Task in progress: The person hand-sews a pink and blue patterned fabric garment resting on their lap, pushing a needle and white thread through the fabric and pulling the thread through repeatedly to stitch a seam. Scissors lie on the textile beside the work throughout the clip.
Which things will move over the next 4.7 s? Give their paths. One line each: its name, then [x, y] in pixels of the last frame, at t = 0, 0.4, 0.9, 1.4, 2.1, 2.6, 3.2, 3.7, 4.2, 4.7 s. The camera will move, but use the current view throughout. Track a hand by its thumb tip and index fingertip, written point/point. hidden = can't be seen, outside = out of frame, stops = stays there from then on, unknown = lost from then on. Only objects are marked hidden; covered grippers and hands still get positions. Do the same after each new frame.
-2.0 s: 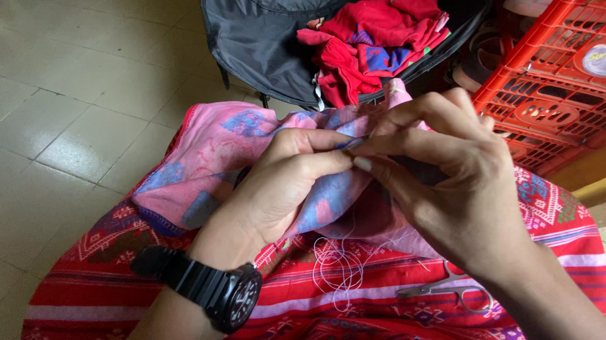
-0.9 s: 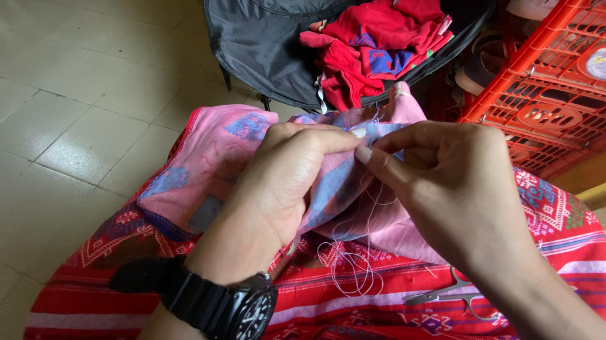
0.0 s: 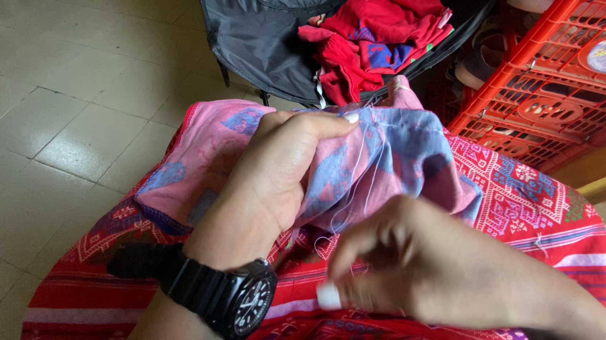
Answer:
pink and blue patterned garment: [327, 175] [319, 174] [326, 174] [325, 177] [324, 173] [324, 175] [339, 190] [334, 170] [332, 174] [340, 180]
sewing needle with white thread: [333, 281] [344, 178] [361, 143] [359, 148] [354, 150] [360, 150] [348, 168] [340, 181] [426, 145] [413, 137]
left hand: [344, 124]/[352, 132] [351, 125]/[358, 136] [358, 122]/[365, 135] [351, 122]/[361, 132] [353, 122]/[364, 129] [350, 117]/[357, 131] [380, 124]/[383, 133] [362, 119]/[368, 130] [350, 112]/[371, 127] [368, 126]/[372, 137]
right hand: [339, 278]/[340, 282] [346, 180]/[338, 183] [372, 154]/[369, 152] [358, 155]/[362, 154] [362, 157]/[358, 154] [356, 155]/[360, 153] [347, 174]/[339, 185] [355, 197]/[346, 192] [445, 148]/[443, 134] [428, 147]/[421, 138]

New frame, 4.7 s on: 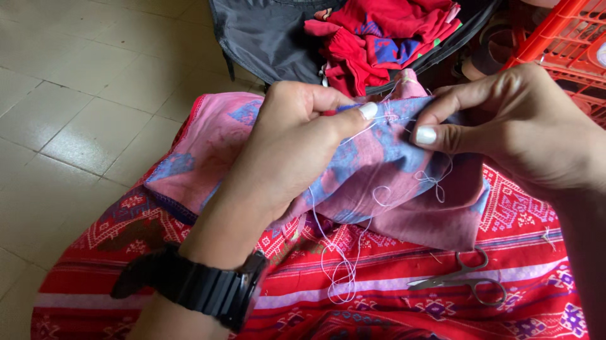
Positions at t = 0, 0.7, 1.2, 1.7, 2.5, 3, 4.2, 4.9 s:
sewing needle with white thread: [410, 130] [414, 118] [399, 123] [401, 127] [399, 126] [393, 128] [394, 125] [382, 127]
left hand: [365, 118]/[370, 130] [358, 112]/[365, 112] [361, 129]/[364, 122] [360, 125]/[360, 125] [366, 121]/[370, 120] [366, 123]/[368, 122] [375, 130]/[385, 134] [364, 117]/[367, 121]
right hand: [425, 141]/[418, 132] [440, 127]/[436, 120] [427, 134]/[419, 124] [421, 136]/[419, 130] [426, 126]/[420, 114] [414, 127]/[412, 121] [414, 126]/[401, 119] [404, 128]/[399, 117]

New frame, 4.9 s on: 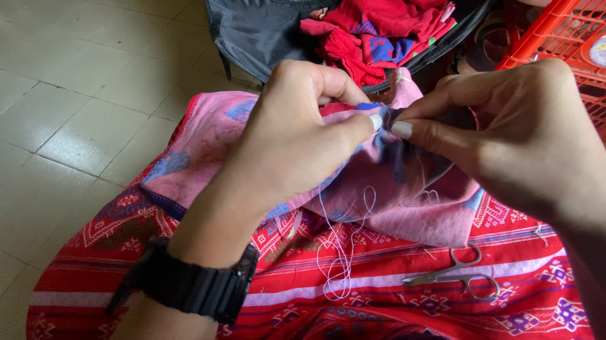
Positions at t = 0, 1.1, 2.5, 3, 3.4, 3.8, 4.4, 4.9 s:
pink and blue patterned garment: [348, 174] [342, 173] [332, 170] [322, 167] [328, 169] stops
sewing needle with white thread: [388, 128] [401, 130] [360, 128] [355, 151] [368, 125] [313, 281] [319, 316] [367, 132]
left hand: [371, 118]/[374, 123] [384, 130]/[394, 127] [357, 113]/[371, 118] [330, 105]/[349, 105] [356, 104]/[360, 122] [344, 104]/[358, 110] [350, 105]/[361, 114] [364, 107]/[374, 117]
right hand: [411, 129]/[406, 119] [418, 131]/[409, 129] [373, 122]/[375, 115] [353, 156]/[364, 158] [364, 129]/[374, 130] [342, 306]/[340, 313] [330, 323]/[334, 334] [367, 140]/[375, 144]

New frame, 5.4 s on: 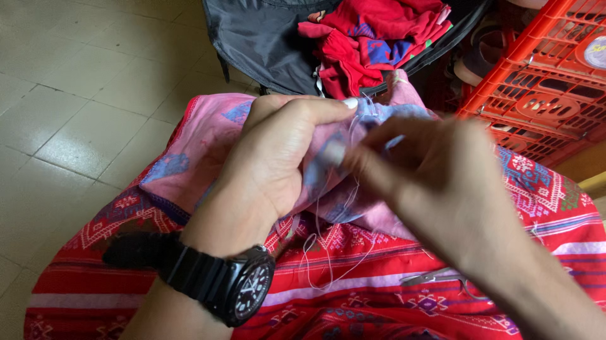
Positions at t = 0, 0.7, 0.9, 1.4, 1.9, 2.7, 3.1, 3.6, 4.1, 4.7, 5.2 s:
pink and blue patterned garment: [320, 170] [326, 167] [322, 169] [323, 161] [320, 154] [332, 171] [330, 168] [332, 170] [328, 168] [333, 170] [342, 174]
sewing needle with white thread: [348, 151] [358, 127] [336, 149] [345, 122] [312, 180] [400, 114] [398, 117] [395, 114] [394, 120] [390, 120] [371, 125]
left hand: [344, 105]/[357, 110] [351, 102]/[361, 109] [357, 103]/[362, 114] [350, 100]/[362, 105] [344, 97]/[347, 109] [357, 101]/[364, 101] [358, 103]/[365, 108] [364, 106]/[372, 107] [351, 116]/[355, 123] [358, 117]/[356, 119] [360, 117]/[358, 122]
right hand: [355, 159]/[362, 169] [352, 132]/[360, 137] [343, 156]/[332, 160] [343, 128]/[345, 137] [319, 190]/[320, 207] [413, 115]/[414, 105] [415, 123]/[412, 118] [426, 123]/[418, 114] [419, 120]/[413, 119] [405, 123]/[398, 114] [388, 133]/[383, 123]

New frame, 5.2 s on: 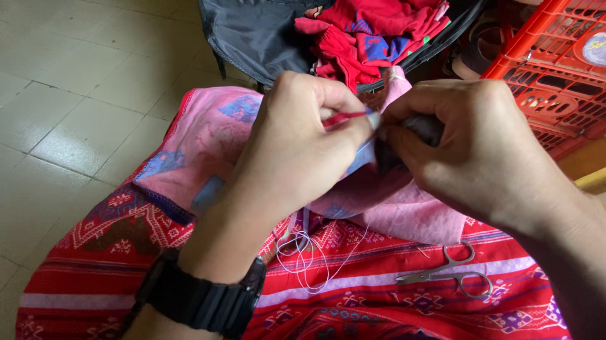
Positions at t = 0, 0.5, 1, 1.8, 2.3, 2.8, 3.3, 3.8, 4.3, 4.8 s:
pink and blue patterned garment: [348, 181] [332, 172] [333, 179] [340, 179] [353, 191] [361, 192] [330, 177] [329, 175] [326, 174] [349, 180]
sewing needle with white thread: [379, 130] [394, 119] [394, 124] [396, 126] [383, 131] [379, 134] [383, 125] [372, 126] [380, 125] [382, 126]
left hand: [367, 123]/[365, 128] [364, 121]/[376, 121] [372, 128]/[388, 126] [368, 126]/[377, 123] [361, 129]/[362, 133] [360, 127]/[361, 125] [358, 125]/[369, 128] [355, 131]/[369, 133] [347, 124]/[358, 121] [353, 118]/[355, 119]
right hand: [396, 139]/[391, 128] [411, 119]/[406, 119] [423, 127]/[406, 121] [416, 128]/[409, 126] [401, 135]/[408, 125] [394, 137]/[391, 123] [398, 130]/[394, 133] [387, 129]/[386, 132] [399, 126]/[400, 126] [400, 129]/[405, 119]

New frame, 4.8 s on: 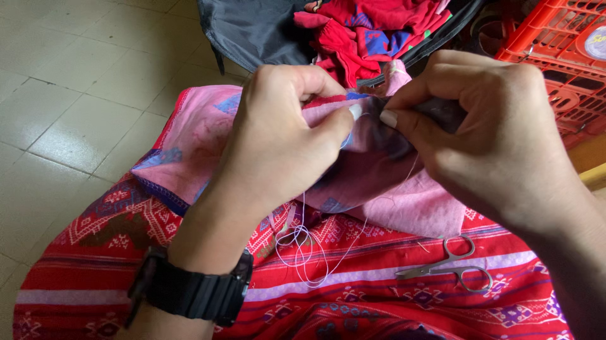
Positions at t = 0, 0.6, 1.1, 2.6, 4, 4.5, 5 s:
pink and blue patterned garment: [343, 170] [332, 165] [334, 167] [320, 167] [311, 166] [327, 160] [328, 159]
sewing needle with white thread: [376, 115] [376, 115] [386, 114] [374, 118] [346, 140] [321, 283] [364, 134]
left hand: [347, 107]/[349, 108] [351, 107]/[352, 109] [350, 111]/[351, 116] [341, 124]/[360, 112] [341, 107]/[362, 109] [350, 108]/[362, 108] [366, 111]/[380, 110]
right hand: [394, 118]/[399, 108] [391, 118]/[395, 114] [406, 117]/[402, 107] [395, 117]/[385, 104] [343, 149]/[356, 143] [330, 288]/[331, 288] [368, 143]/[365, 144]

